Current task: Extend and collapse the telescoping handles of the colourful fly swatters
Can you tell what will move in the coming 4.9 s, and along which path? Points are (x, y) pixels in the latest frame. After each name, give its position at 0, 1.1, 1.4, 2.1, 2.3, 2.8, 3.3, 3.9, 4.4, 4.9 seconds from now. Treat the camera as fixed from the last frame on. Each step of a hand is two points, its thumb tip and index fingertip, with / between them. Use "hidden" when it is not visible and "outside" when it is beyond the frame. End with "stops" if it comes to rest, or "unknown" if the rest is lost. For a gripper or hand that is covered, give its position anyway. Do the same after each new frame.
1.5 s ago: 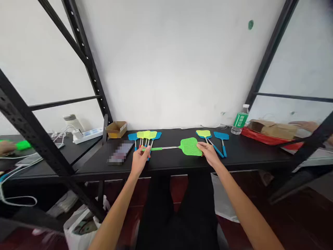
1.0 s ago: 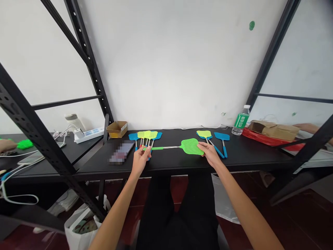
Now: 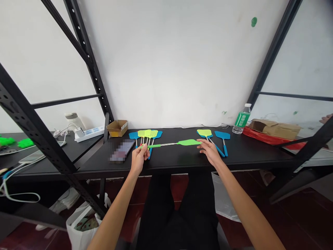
green telescoping fly swatter: (173, 144) (176, 147) (172, 145) (176, 145) (176, 145) (177, 146) (175, 144) (177, 145) (178, 145) (180, 146)
left hand: (147, 145)/(148, 154) (150, 146)/(146, 159) (151, 147)/(150, 158) (149, 146)/(151, 154) (149, 146)/(151, 154) (149, 146)/(148, 159) (150, 146)/(152, 157) (150, 146)/(153, 154) (151, 147)/(151, 157) (155, 148)/(153, 160)
right hand: (200, 142)/(197, 141) (198, 146)/(197, 143) (199, 144)/(197, 140) (198, 144)/(197, 138) (195, 148)/(194, 144) (196, 148)/(197, 146) (199, 143)/(197, 139) (200, 145)/(197, 140) (198, 146)/(199, 146) (201, 143)/(199, 142)

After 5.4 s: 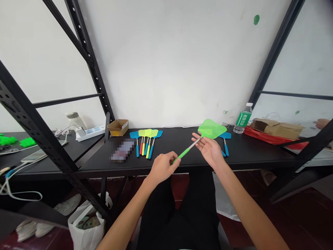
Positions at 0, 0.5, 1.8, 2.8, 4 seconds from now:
green telescoping fly swatter: (196, 142) (188, 149) (191, 152) (190, 152) (188, 152)
left hand: (180, 160)/(178, 164) (188, 160)/(187, 165) (188, 156)/(196, 167) (188, 155)/(195, 167) (191, 160)/(189, 163)
right hand: (203, 136)/(198, 135) (189, 143)/(185, 146) (193, 141)/(190, 148) (193, 142)/(190, 149) (190, 143)/(187, 148)

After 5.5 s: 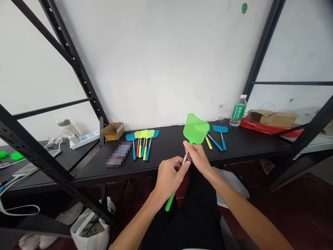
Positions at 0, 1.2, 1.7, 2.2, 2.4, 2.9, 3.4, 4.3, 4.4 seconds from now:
green telescoping fly swatter: (187, 154) (190, 156) (193, 157) (187, 156) (187, 154) (187, 154) (192, 150) (191, 143) (191, 144)
left hand: (189, 162)/(187, 171) (190, 160)/(193, 177) (195, 162)/(198, 181) (191, 159)/(192, 168) (189, 157)/(190, 170) (188, 158)/(191, 169) (191, 161)/(193, 169) (158, 149)/(157, 148) (156, 147)/(156, 150)
right hand: (184, 142)/(192, 157) (185, 140)/(191, 154) (187, 138)/(195, 151) (182, 144)/(189, 159) (181, 146)/(188, 163) (181, 146)/(188, 162) (187, 141)/(194, 156) (192, 138)/(199, 149) (191, 139)/(197, 150)

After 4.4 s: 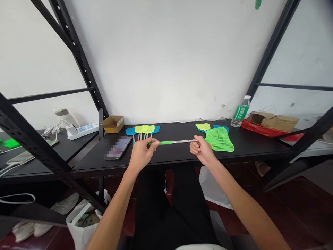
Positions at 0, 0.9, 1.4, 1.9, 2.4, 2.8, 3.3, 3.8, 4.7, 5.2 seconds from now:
left hand: (159, 142)/(158, 145) (160, 147)/(159, 145) (157, 143)/(150, 156) (160, 148)/(158, 145) (155, 142)/(152, 154) (156, 143)/(156, 153) (159, 146)/(156, 144) (152, 141)/(146, 152) (158, 146)/(157, 150) (158, 144)/(155, 154)
right hand: (193, 137)/(200, 147) (194, 138)/(200, 148) (193, 138)/(199, 148) (194, 137)/(197, 148) (192, 138)/(196, 147) (193, 138)/(196, 147) (193, 138)/(194, 149) (191, 140)/(190, 150) stops

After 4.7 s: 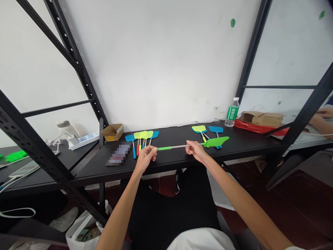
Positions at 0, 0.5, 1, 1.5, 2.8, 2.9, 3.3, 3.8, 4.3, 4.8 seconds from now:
left hand: (157, 148)/(156, 152) (156, 146)/(154, 156) (158, 147)/(158, 148) (153, 145)/(149, 156) (153, 146)/(153, 146) (152, 147)/(152, 146) (152, 147)/(151, 148) (154, 147)/(151, 148) (154, 145)/(153, 146) (151, 144)/(150, 159)

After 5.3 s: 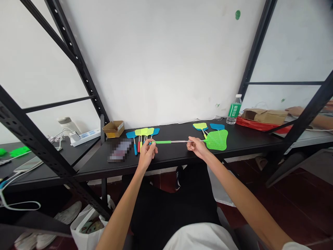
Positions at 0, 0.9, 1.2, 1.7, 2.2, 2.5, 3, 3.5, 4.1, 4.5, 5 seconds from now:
left hand: (155, 142)/(155, 143) (158, 144)/(157, 145) (155, 142)/(153, 153) (157, 143)/(157, 144) (153, 141)/(153, 152) (155, 143)/(156, 146) (154, 142)/(151, 150) (153, 142)/(153, 143) (153, 145)/(153, 142) (153, 143)/(152, 144) (152, 142)/(151, 152)

